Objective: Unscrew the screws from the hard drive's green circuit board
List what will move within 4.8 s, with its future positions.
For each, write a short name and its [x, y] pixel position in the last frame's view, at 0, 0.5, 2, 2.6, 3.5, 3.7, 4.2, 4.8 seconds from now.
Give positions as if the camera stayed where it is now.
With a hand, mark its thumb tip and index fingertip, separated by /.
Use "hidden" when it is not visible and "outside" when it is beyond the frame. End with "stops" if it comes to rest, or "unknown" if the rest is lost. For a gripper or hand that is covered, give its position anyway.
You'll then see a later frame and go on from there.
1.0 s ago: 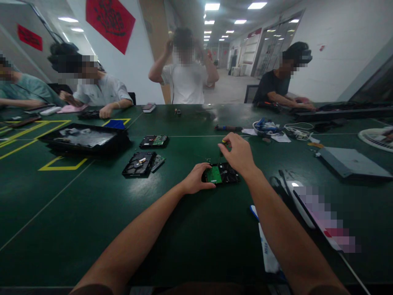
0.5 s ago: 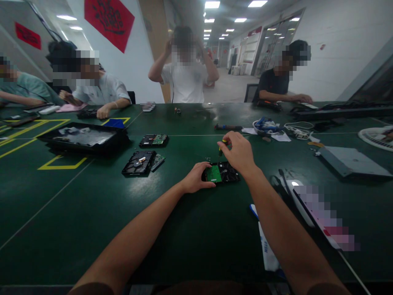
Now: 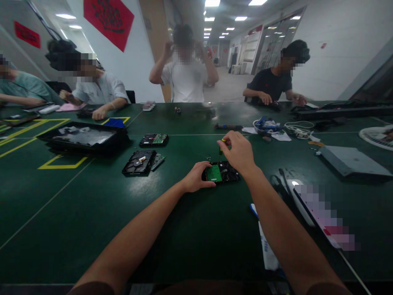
black and yellow screwdriver: [222, 147] [224, 144] [224, 149] [233, 142] [247, 108] [258, 99] [239, 133] [238, 149]
left hand: [215, 186]/[213, 166] [215, 185]/[213, 166] [215, 185]/[212, 164] [215, 184]/[212, 164] [202, 160]/[204, 155] [201, 157]/[204, 155] [208, 157]/[209, 157] [211, 156]/[212, 158]
right hand: [222, 141]/[224, 141] [219, 142]/[223, 142] [220, 148]/[220, 145] [225, 138]/[230, 138] [239, 118]/[242, 105] [248, 107]/[251, 99] [231, 133]/[230, 134] [234, 152]/[234, 154]

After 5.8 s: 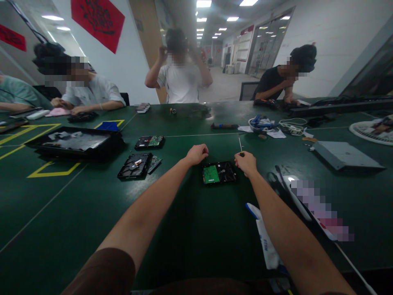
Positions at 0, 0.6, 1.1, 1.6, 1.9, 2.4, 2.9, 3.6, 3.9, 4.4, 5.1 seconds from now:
black and yellow screwdriver: [242, 153] [234, 153] [221, 156] [219, 156] [219, 158] [213, 166] [212, 166] [213, 165] [213, 167] [212, 167] [216, 161]
left hand: [207, 155]/[208, 153] [211, 151]/[209, 151] [213, 153]/[211, 154] [209, 153]/[210, 151] [206, 158]/[207, 157] [211, 188]/[210, 165] [210, 187]/[210, 166] [211, 186]/[209, 166] [211, 186]/[210, 167] [211, 185]/[210, 166] [211, 187]/[207, 164]
right hand: [236, 156]/[235, 156] [224, 153]/[224, 152] [212, 157]/[213, 156] [213, 157]/[213, 156] [213, 159]/[213, 160] [209, 167]/[210, 167] [210, 168]/[210, 168] [210, 166]/[211, 166] [210, 168]/[210, 168] [210, 167]/[210, 167] [214, 161]/[215, 162]

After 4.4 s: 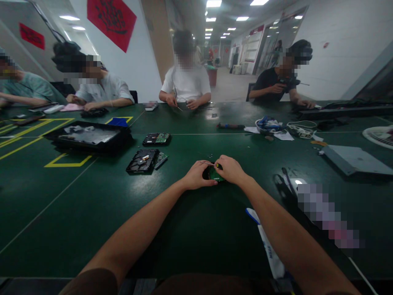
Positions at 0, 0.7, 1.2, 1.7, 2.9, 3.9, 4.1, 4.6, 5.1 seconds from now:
black and yellow screwdriver: [218, 166] [222, 160] [219, 163] [219, 164] [229, 157] [228, 162] [228, 162] [229, 161] [225, 163]
hard drive with green circuit board: [220, 175] [220, 173] [220, 174] [220, 174] [221, 172] [223, 182] stops
right hand: [215, 166]/[216, 166] [220, 160]/[220, 162] [217, 164]/[217, 165] [217, 165]/[217, 165] [228, 159]/[228, 158] [227, 165]/[226, 166] [225, 166]/[225, 167] [225, 165]/[226, 166] [223, 166]/[223, 167]

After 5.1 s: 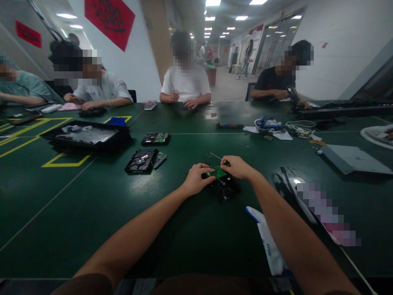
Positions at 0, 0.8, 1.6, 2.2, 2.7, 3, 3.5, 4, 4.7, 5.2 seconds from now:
black and yellow screwdriver: [225, 162] [223, 165] [224, 163] [225, 163] [231, 162] [231, 163] [229, 161] [234, 151] [237, 135] [246, 123]
left hand: [214, 178]/[215, 170] [215, 177]/[215, 170] [214, 178]/[215, 170] [215, 179]/[216, 171] [215, 179]/[217, 171] [214, 185]/[217, 173] [214, 188]/[216, 171] [213, 180]/[214, 171] [214, 176]/[215, 169] [214, 175]/[215, 169]
right hand: [222, 166]/[222, 167] [220, 168]/[221, 169] [221, 168]/[218, 164] [221, 169]/[218, 166] [226, 167]/[227, 168] [225, 168]/[229, 172] [225, 167]/[227, 169] [234, 158]/[230, 152] [233, 140]/[236, 132] [240, 126]/[242, 120]

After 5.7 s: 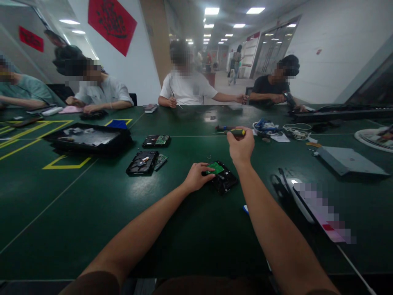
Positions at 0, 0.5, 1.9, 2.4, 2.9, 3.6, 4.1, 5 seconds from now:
black and yellow screwdriver: [235, 133] [232, 127] [229, 143] [226, 146] [225, 147] [224, 149] stops
right hand: [229, 132]/[235, 126] [227, 124]/[229, 123] [224, 148]/[223, 146] [222, 150]/[221, 148] [221, 152]/[219, 149] [221, 146]/[218, 148] [220, 147]/[219, 147] [220, 143]/[221, 146]

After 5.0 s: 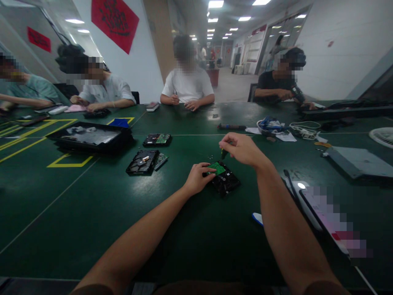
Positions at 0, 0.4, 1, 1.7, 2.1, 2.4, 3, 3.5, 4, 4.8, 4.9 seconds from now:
left hand: [214, 174]/[216, 170] [214, 174]/[216, 170] [215, 174]/[216, 170] [214, 174]/[217, 170] [214, 174]/[216, 170] [215, 174]/[216, 170] [214, 174]/[216, 168] [214, 174]/[213, 161] stops

